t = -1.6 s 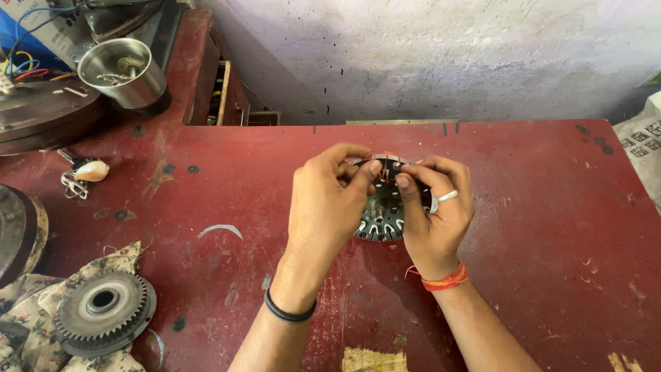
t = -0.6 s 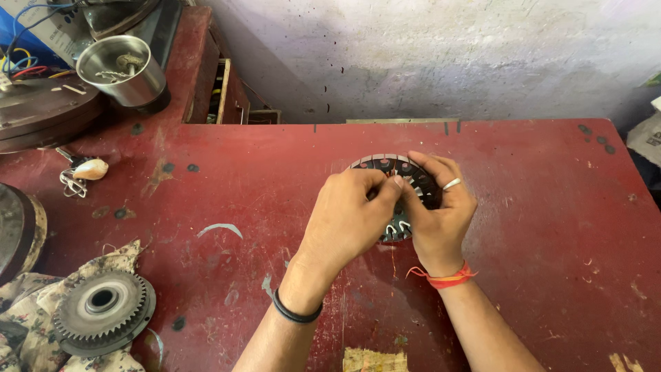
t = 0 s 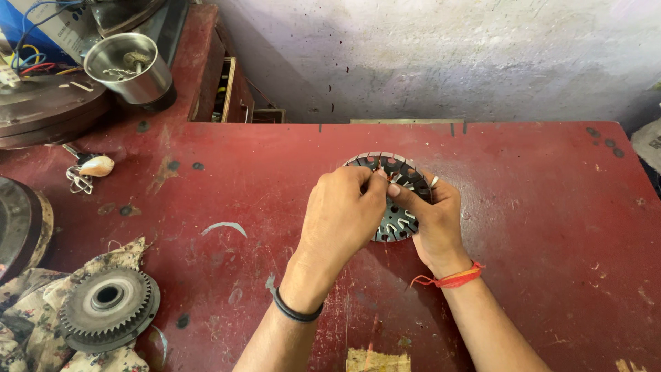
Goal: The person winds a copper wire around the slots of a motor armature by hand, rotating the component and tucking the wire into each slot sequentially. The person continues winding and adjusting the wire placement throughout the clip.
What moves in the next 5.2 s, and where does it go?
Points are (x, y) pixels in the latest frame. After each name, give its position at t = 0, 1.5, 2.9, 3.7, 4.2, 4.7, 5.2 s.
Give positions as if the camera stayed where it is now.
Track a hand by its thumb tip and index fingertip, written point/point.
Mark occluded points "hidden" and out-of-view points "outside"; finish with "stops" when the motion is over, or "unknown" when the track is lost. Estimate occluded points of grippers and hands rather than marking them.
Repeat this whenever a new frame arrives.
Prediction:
left hand: (380, 170)/(373, 197) (393, 220)/(379, 236) (354, 185)/(364, 156) (382, 153)/(387, 185) (381, 162)/(380, 181) (386, 175)/(381, 181) (370, 172)/(372, 168)
right hand: (393, 190)/(392, 177) (413, 177)/(405, 175) (385, 203)/(388, 194) (394, 189)/(414, 179) (389, 185)/(405, 153) (397, 184)/(400, 165) (400, 188)/(395, 167)

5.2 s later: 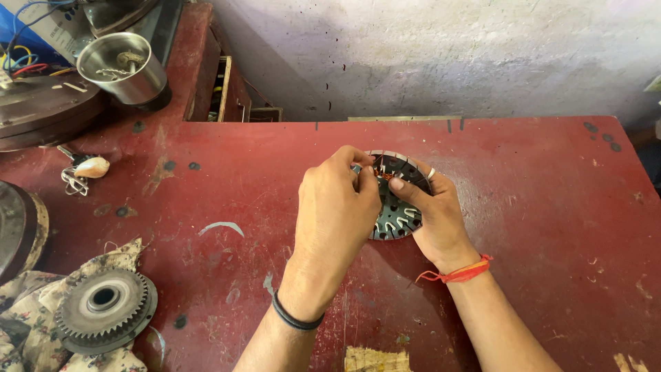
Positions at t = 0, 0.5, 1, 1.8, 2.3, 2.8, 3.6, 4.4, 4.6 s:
left hand: (364, 169)/(366, 165) (359, 193)/(364, 188) (359, 200)/(366, 204) (386, 289)/(394, 284) (376, 183)/(374, 193) (380, 175)/(378, 187) (390, 177)/(383, 184) (383, 170)/(378, 176) (378, 170)/(374, 179)
right hand: (395, 184)/(390, 164) (405, 182)/(398, 169) (401, 180)/(395, 171) (394, 179)/(404, 158) (388, 184)/(386, 174) (386, 179)/(399, 166) (399, 176)/(410, 159) (391, 185)/(418, 167) (393, 186)/(406, 169)

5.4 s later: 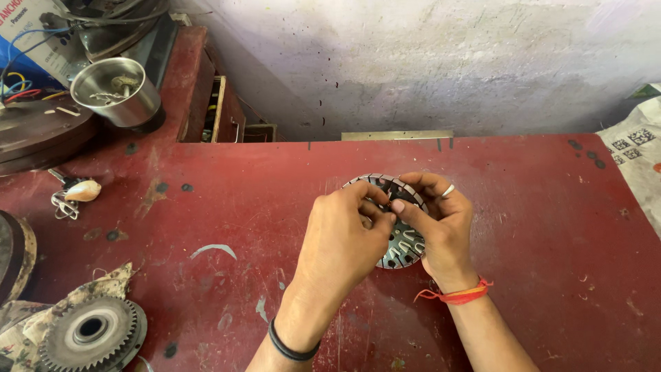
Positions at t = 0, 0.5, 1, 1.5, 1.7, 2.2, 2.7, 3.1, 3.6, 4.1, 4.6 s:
round slotted motor armature: (388, 221) (389, 223) (389, 221) (388, 218) (386, 218) (385, 218) (383, 217) (379, 215) (373, 214) (381, 207) (401, 196)
thin copper wire: hidden hidden hidden hidden hidden hidden hidden hidden (365, 296) (365, 296) (379, 293)
left hand: (392, 211)/(386, 203) (388, 214)/(387, 214) (379, 208)/(379, 199) (373, 209)/(374, 201) (373, 208)/(373, 198) (358, 222)/(371, 220) (359, 223)/(369, 228) (363, 190)/(351, 194) (371, 196)/(368, 166) (370, 195)/(369, 163) (382, 177)/(395, 155)
right hand: (396, 205)/(404, 182) (402, 199)/(412, 186) (420, 190)/(410, 195) (406, 194)/(407, 194) (399, 199)/(400, 200) (390, 208)/(388, 198) (387, 207)/(389, 196) (391, 204)/(389, 191) (392, 203)/(395, 185) (402, 201)/(402, 185) (422, 189)/(421, 180)

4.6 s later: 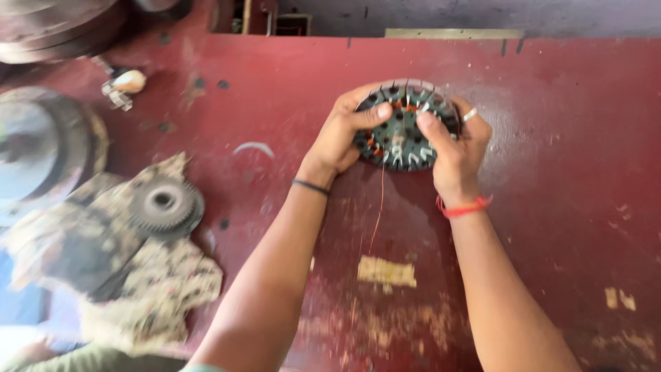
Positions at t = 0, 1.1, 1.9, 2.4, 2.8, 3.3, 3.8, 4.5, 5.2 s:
round slotted motor armature: (405, 126) (403, 124) (390, 137) (388, 139) (387, 140) (388, 138) (389, 141) (388, 143) (387, 149)
thin copper wire: (381, 207) (378, 294) (372, 271) (374, 267) (369, 275) (377, 308) (373, 218) (410, 309) (358, 266)
left hand: (388, 108)/(402, 87) (304, 69)/(306, 88) (376, 112)/(384, 104) (372, 114)/(379, 111) (377, 114)/(383, 109) (401, 156)/(374, 144) (372, 192)/(376, 186) (411, 369)/(419, 366) (376, 114)/(380, 136)
right hand: (424, 119)/(425, 111) (429, 108)/(426, 104) (398, 117)/(398, 105) (388, 116)/(390, 106) (392, 117)/(393, 110) (394, 117)/(398, 106) (395, 119)/(398, 110) (397, 120)/(400, 113) (408, 130)/(387, 95)

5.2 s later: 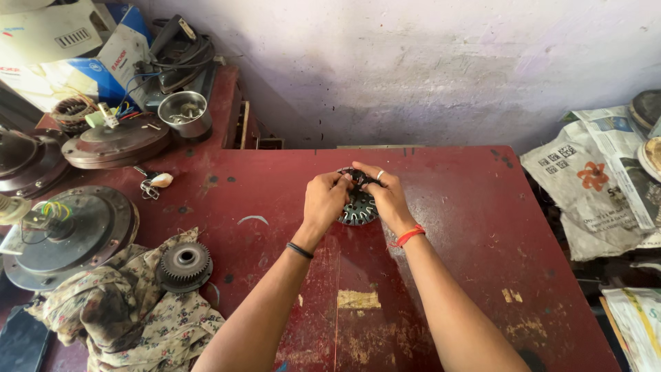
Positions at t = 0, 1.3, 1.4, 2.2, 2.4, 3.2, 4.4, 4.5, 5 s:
thin copper wire: (338, 279) (338, 277) (339, 277) (332, 284) (335, 284) (327, 301) (322, 287) (314, 290) (315, 306)
left hand: (347, 175)/(350, 189) (351, 180)/(353, 197) (351, 182)/(354, 198) (352, 200)/(348, 217) (353, 194)/(348, 216) (335, 218)/(346, 211) (321, 268)/(321, 261) (328, 242)/(323, 237) (359, 189)/(360, 185)
right hand: (368, 185)/(354, 165) (370, 177)/(364, 177) (371, 176)/(366, 176) (387, 184)/(383, 178) (387, 188)/(384, 179) (396, 186)/(390, 177) (367, 181)/(365, 169) stops

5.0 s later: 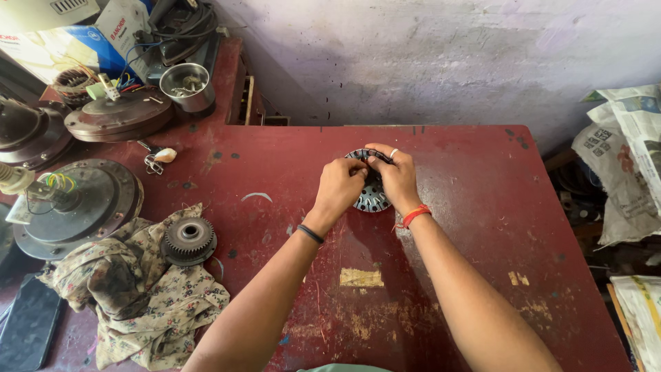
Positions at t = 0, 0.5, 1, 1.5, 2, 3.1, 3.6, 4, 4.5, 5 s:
thin copper wire: (316, 286) (317, 301) (306, 292) (320, 280) (305, 289) (312, 300) (343, 249) hidden hidden hidden
left hand: (363, 170)/(364, 167) (323, 212)/(329, 213) (296, 249)/(298, 245) (365, 177)/(361, 179) (338, 196)/(348, 195) (365, 205)/(366, 208) (357, 190)/(366, 194) (372, 259)/(381, 269) (345, 172)/(355, 177) (403, 225)/(387, 240)
right hand: (373, 159)/(368, 148) (371, 159)/(368, 149) (372, 161)/(368, 149) (373, 163)/(369, 151) (372, 163)/(368, 151) (369, 164)/(366, 149) (377, 171)/(365, 171) (384, 179)/(374, 184) (384, 176)/(374, 180) (383, 182)/(376, 184)

